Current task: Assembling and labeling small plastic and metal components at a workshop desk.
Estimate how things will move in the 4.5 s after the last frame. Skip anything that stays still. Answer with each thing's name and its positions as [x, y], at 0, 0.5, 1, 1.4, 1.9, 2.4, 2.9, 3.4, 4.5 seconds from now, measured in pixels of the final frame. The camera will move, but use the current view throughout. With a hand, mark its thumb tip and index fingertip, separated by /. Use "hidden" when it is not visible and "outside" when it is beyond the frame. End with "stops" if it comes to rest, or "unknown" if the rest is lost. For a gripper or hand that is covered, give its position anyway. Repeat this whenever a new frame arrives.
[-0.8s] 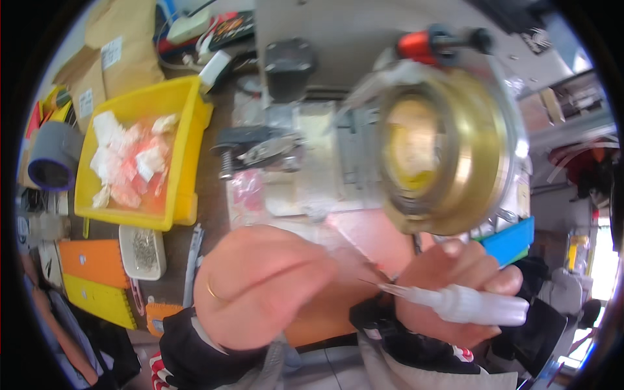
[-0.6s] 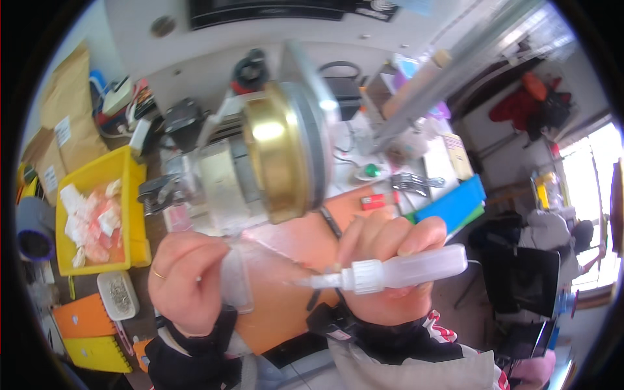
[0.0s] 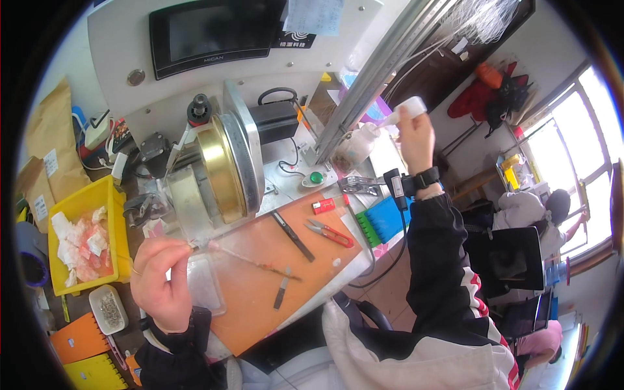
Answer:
small white glue bottle: [408, 110] [384, 112] stops
black-handled flat blade: [293, 237] [293, 237] [294, 232] [312, 245] [251, 270] [238, 271] [239, 273] [312, 248] [312, 245]
left hand: [183, 252]/[182, 250] [186, 248]/[180, 242] [184, 252]/[177, 247] [188, 253]/[184, 246] [187, 255]/[185, 260] [186, 258]/[185, 263] [187, 261]/[186, 264] [199, 268]/[195, 266] [138, 226]/[139, 230]
right hand: [403, 107]/[400, 114] [301, 270]/[304, 257] [302, 241]/[301, 224] [324, 253]/[317, 245] [296, 300]/[287, 296] [273, 307]/[262, 297] [271, 306]/[253, 295] [328, 274]/[326, 268] [389, 130]/[387, 121]

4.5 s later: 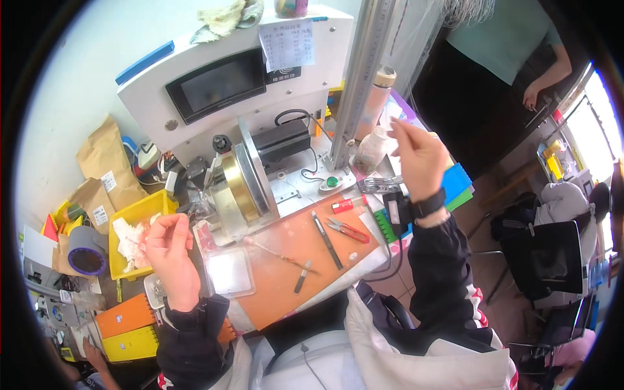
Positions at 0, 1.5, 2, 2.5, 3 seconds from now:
thin wire with small metal tip: hidden [323, 335] [444, 257] hidden hidden
left hand: [188, 224]/[189, 226] [320, 337]/[303, 334] [268, 237]/[274, 221] [435, 310]/[454, 282] [394, 240]/[398, 210]
right hand: [391, 134]/[390, 125] [329, 343]/[327, 335] [572, 261]/[574, 262] [597, 265]/[598, 260] [428, 243]/[424, 244]

